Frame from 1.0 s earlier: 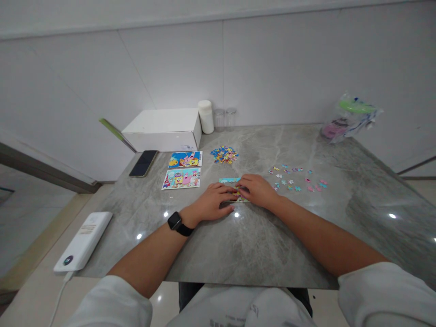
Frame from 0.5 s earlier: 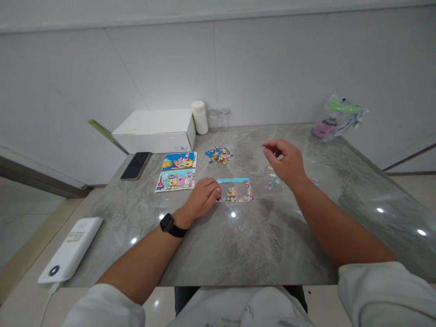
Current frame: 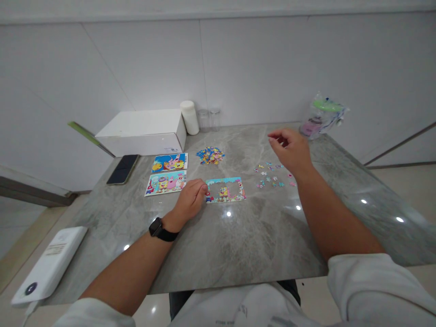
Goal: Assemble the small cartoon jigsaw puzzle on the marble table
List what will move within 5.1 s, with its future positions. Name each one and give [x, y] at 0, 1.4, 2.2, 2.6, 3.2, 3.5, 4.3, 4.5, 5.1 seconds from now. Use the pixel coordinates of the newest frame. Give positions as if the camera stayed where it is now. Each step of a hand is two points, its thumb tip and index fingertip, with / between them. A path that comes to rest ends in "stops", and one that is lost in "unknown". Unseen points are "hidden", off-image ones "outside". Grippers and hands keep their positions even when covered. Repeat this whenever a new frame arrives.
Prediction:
yellow cartoon jigsaw piece: [261, 166] [260, 168] [225, 183] [216, 189] [218, 185] [216, 193] [226, 179] [226, 179] [221, 159]
left hand: [206, 186]/[205, 196] [210, 187]/[209, 198] [215, 192]/[213, 196] [214, 191]/[212, 196] [212, 189]/[210, 194] [213, 191]/[213, 195] [213, 190]/[212, 195] [215, 192]/[214, 197] [216, 195]/[217, 198]
right hand: [271, 140]/[268, 139] [261, 169]/[259, 168] [228, 185]/[225, 184] [220, 190]/[217, 188] [220, 186]/[217, 186] [218, 197]/[215, 193] [224, 182]/[224, 179] [225, 182]/[225, 179] [224, 161]/[223, 161]

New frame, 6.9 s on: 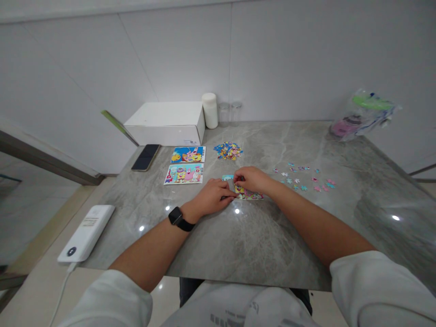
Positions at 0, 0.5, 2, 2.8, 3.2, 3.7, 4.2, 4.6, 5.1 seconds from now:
blue and white jigsaw piece: [292, 166] [292, 166] [292, 166] [292, 166] [292, 166] [300, 167] [298, 159] [279, 144] [233, 170]
left hand: [233, 199]/[239, 198] [234, 199]/[239, 198] [234, 196]/[240, 193] [232, 192]/[237, 191] [233, 192]/[238, 191] [229, 187]/[233, 186] [228, 186]/[232, 184] [227, 186]/[233, 184] [228, 182]/[229, 182]
right hand: [237, 184]/[235, 184] [237, 184]/[235, 184] [240, 171]/[237, 171] [305, 164]/[303, 164] [303, 171]/[300, 169] [302, 172]/[298, 170] [300, 162]/[296, 160] [280, 146]/[276, 143] [233, 176]/[232, 169]

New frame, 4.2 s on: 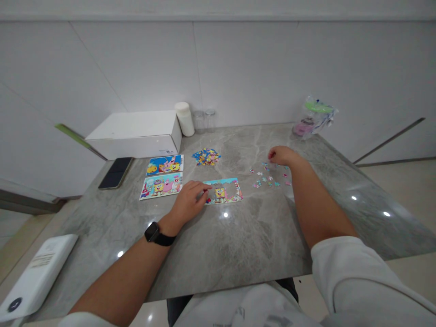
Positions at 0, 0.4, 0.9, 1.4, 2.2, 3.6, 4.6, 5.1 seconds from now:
blue and white jigsaw piece: [269, 159] [250, 147] [210, 176] [213, 170] [211, 179] [216, 181] stops
left hand: [207, 192]/[212, 190] [207, 192]/[212, 190] [207, 189]/[208, 189] [205, 187]/[205, 192] [204, 186]/[206, 190] [214, 204]/[219, 203] [216, 209]/[218, 203] [217, 212]/[219, 201]
right hand: [272, 161]/[269, 160] [251, 149]/[248, 147] [211, 181]/[210, 175] [213, 173]/[213, 171] [212, 181]/[212, 180] [218, 182]/[216, 180] stops

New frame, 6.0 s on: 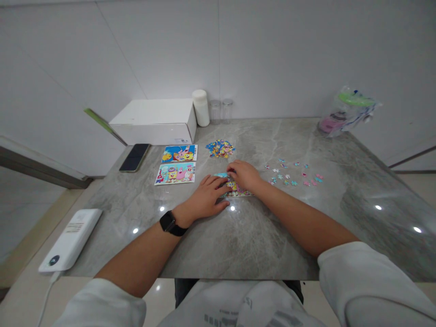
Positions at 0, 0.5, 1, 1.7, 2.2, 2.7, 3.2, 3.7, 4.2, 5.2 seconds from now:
left hand: [229, 204]/[234, 191] [229, 204]/[233, 189] [231, 199]/[233, 182] [227, 195]/[229, 179] [223, 199]/[221, 175] [217, 199]/[218, 181] [219, 199]/[219, 182] stops
right hand: [229, 174]/[227, 173] [230, 175]/[226, 174] [230, 175]/[226, 174] [230, 175]/[226, 174] [235, 168]/[232, 166] [252, 192]/[245, 180] [251, 196]/[245, 179] [251, 196]/[245, 179] [248, 198]/[242, 182] [252, 192]/[245, 179]

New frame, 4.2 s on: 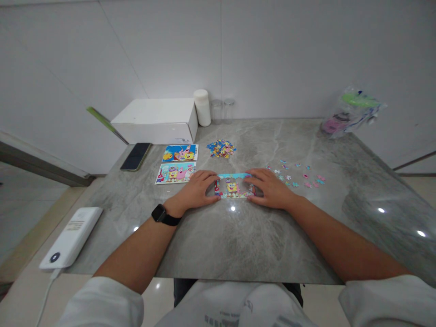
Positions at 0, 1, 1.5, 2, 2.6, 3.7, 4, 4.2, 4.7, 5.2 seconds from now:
left hand: [219, 199]/[222, 181] [219, 199]/[223, 182] [220, 198]/[223, 182] [221, 195]/[223, 180] [221, 195]/[224, 181] [222, 198]/[224, 181] [223, 198]/[224, 181] [223, 197]/[223, 181] [222, 192]/[223, 179] [219, 181]/[220, 178]
right hand: [248, 199]/[242, 182] [252, 193]/[246, 180] [252, 193]/[246, 181] [251, 193]/[246, 181] [251, 193]/[247, 181] [251, 193]/[246, 181] [250, 193]/[246, 180] [250, 193]/[246, 180] [250, 189]/[246, 178] [298, 176]/[293, 175]

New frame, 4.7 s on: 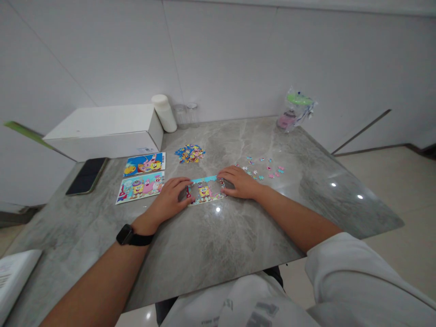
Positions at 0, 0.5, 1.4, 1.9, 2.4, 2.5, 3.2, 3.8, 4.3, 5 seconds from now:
pink jigsaw piece: hidden [261, 170] [257, 173] [247, 169] [243, 169] [242, 170] [238, 170] stops
left hand: [194, 197]/[194, 184] [188, 188]/[190, 183] [187, 188]/[190, 183] [188, 188]/[191, 185] [189, 189]/[192, 186] stops
right hand: [221, 190]/[216, 179] [262, 170]/[259, 170] [258, 177]/[258, 176] [246, 172]/[248, 171] [243, 172]/[244, 172] [242, 173]/[243, 172] [240, 174]/[239, 172] [239, 175]/[237, 171] [237, 175]/[237, 172] [235, 177]/[237, 173]

